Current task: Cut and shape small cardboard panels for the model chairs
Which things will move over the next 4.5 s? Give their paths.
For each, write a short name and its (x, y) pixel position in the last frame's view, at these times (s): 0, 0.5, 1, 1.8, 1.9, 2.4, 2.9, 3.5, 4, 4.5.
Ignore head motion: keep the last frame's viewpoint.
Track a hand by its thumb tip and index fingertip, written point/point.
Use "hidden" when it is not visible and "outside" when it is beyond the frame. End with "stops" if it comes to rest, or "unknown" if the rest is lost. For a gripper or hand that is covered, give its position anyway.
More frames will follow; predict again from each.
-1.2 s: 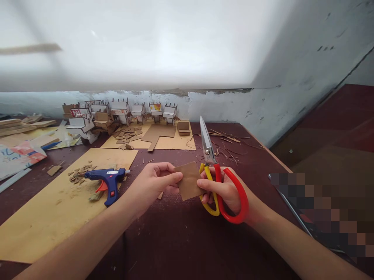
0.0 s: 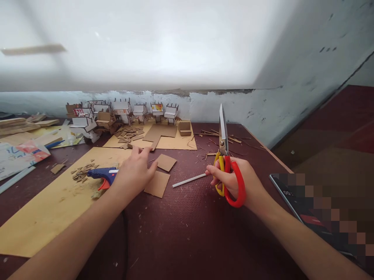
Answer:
scissors with red and yellow handles: (226, 158) (211, 164) (229, 150) (222, 157) (222, 159) (214, 174) (217, 172) (218, 159) (211, 172) (215, 171)
square brown cardboard panel: (157, 184) (164, 180) (174, 171) (195, 189) (197, 184) stops
thin white stick: (189, 180) (190, 181) (206, 155) (195, 166) (195, 171) (194, 192) (201, 188) (209, 193) (201, 196) (199, 195)
left hand: (160, 160)/(157, 151) (163, 183)/(161, 172) (175, 174)/(176, 173) (186, 194)/(192, 193) (187, 188)/(192, 185) (186, 194)/(190, 193) (194, 189)/(194, 188) (190, 195)/(192, 201) (189, 197)/(190, 205) (187, 197)/(189, 203)
right hand: (205, 165)/(213, 171) (209, 174)/(210, 172) (217, 162)/(222, 161) (213, 176)/(217, 171) (215, 179)/(218, 175) (216, 193)/(218, 190) (221, 190)/(223, 188) (206, 166)/(214, 174) (194, 167)/(204, 187) (200, 167)/(208, 189)

